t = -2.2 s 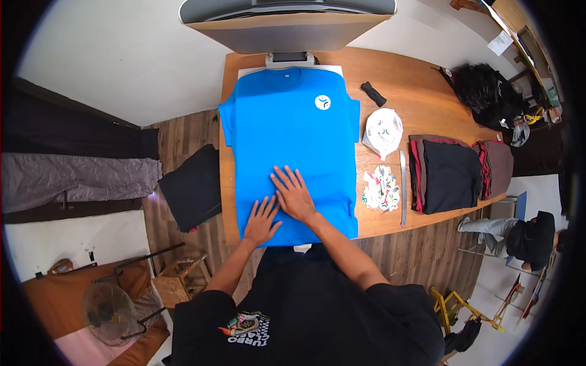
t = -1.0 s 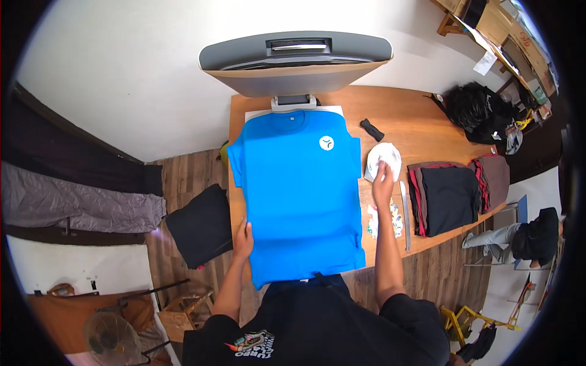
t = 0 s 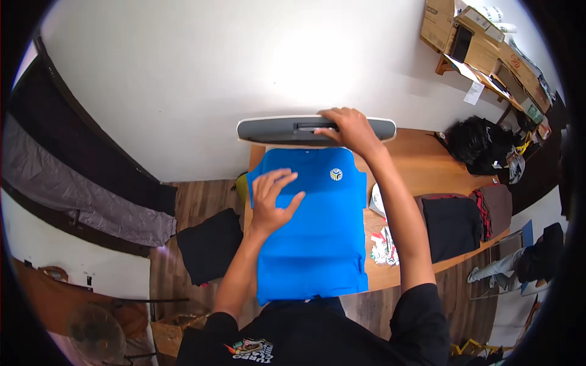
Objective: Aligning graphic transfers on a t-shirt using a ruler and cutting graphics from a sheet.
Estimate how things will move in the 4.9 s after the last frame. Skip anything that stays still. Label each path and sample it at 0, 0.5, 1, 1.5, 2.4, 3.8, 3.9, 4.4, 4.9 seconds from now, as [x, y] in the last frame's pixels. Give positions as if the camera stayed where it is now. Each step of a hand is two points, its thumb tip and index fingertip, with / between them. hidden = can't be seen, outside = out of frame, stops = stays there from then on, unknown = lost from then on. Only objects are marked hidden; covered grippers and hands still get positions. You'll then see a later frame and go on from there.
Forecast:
white heat press lid: [313, 132] [312, 159] [311, 182] stops
white plastic bag of graphics: [376, 199] [376, 199] [376, 199] [376, 199] [376, 199] [386, 195] [389, 192] [332, 202] [326, 205]
left hand: [294, 191]/[289, 174] [300, 199]/[303, 186] [297, 240]/[301, 232] [296, 247]/[301, 240] [301, 256]/[302, 239] [308, 260]/[291, 240] [307, 259]/[291, 239] [303, 258]/[292, 240] [301, 257]/[291, 239]
right hand: [312, 130]/[317, 114] [314, 199]/[315, 183] [310, 242]/[309, 229] [310, 248]/[308, 237] [309, 223]/[311, 207] [380, 215]/[383, 214] [384, 214]/[387, 212] [336, 227]/[344, 223] [377, 218]/[377, 215]

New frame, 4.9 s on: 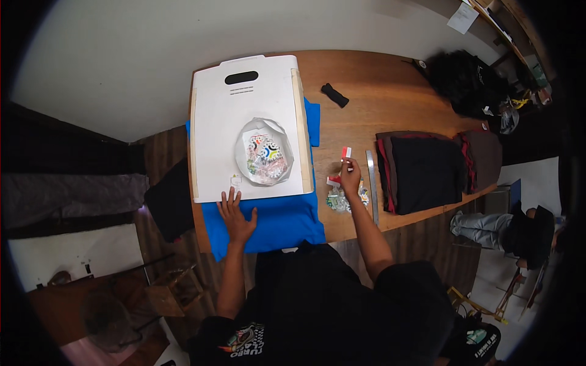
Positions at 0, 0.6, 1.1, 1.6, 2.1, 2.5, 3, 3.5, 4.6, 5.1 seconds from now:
red and white flag transfer: [346, 153] [347, 152] [260, 142] [257, 145] stops
black scissors: [348, 186] [348, 186] [348, 186] [348, 186] [345, 182] [342, 180] [367, 177] [363, 184] [354, 187] [347, 183]
right hand: [340, 159]/[340, 154] [340, 155]/[344, 144] [265, 150]/[261, 131] [356, 166]/[356, 166] [342, 191]/[348, 186] [339, 186]/[344, 179] [356, 176]/[362, 173] [355, 181]/[358, 179] [349, 189]/[350, 180] [340, 184]/[345, 177]

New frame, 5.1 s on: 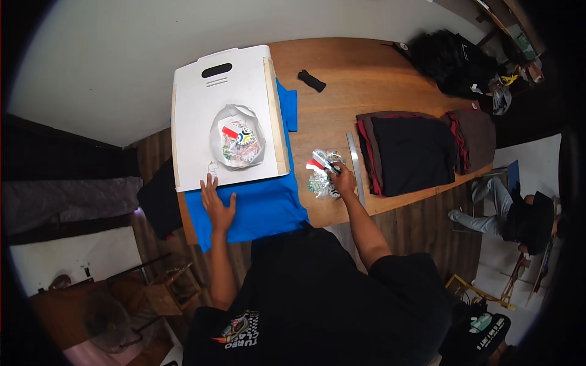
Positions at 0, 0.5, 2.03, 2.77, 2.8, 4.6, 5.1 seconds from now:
black scissors: [331, 167] [339, 159] [277, 170] stops
green and white lettered transfer: hidden [329, 164] [261, 160] [257, 164] stops
left hand: [230, 190]/[212, 175] [252, 189]/[240, 176] [252, 163]/[247, 152] unknown
right hand: [325, 169]/[330, 162] [322, 159]/[321, 160] [279, 171]/[265, 182] stops

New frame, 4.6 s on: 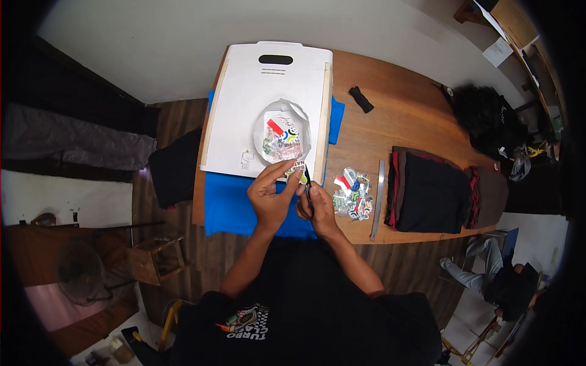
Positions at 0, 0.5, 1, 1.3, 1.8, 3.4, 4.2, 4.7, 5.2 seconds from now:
black scissors: [308, 182] [309, 183] [307, 179] [306, 176] [301, 169] [302, 176] stops
green and white lettered transfer: [297, 171] [297, 172] [296, 170] [294, 166] [290, 160] hidden [291, 166] stops
left hand: [293, 173]/[287, 156] [294, 174]/[287, 157] [292, 171]/[287, 155] [292, 169]/[286, 152] [288, 162]/[282, 147] unknown
right hand: [312, 184]/[294, 191] [313, 185]/[295, 192] [311, 181]/[294, 189] [309, 177]/[292, 185] [304, 168]/[289, 177] [305, 176]/[290, 184] stops

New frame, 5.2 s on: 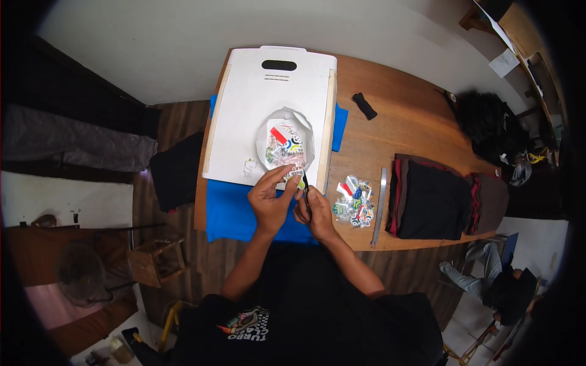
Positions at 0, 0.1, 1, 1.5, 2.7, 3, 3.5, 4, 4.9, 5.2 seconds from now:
black scissors: [306, 188] [306, 187] [303, 183] [305, 183] [310, 176] [306, 188] [305, 189] [305, 189] [306, 189] hidden
right hand: [310, 187]/[293, 195] [309, 187]/[293, 195] [307, 184]/[290, 193] [309, 185]/[291, 191] [306, 179]/[297, 180] [309, 191]/[293, 196] stops

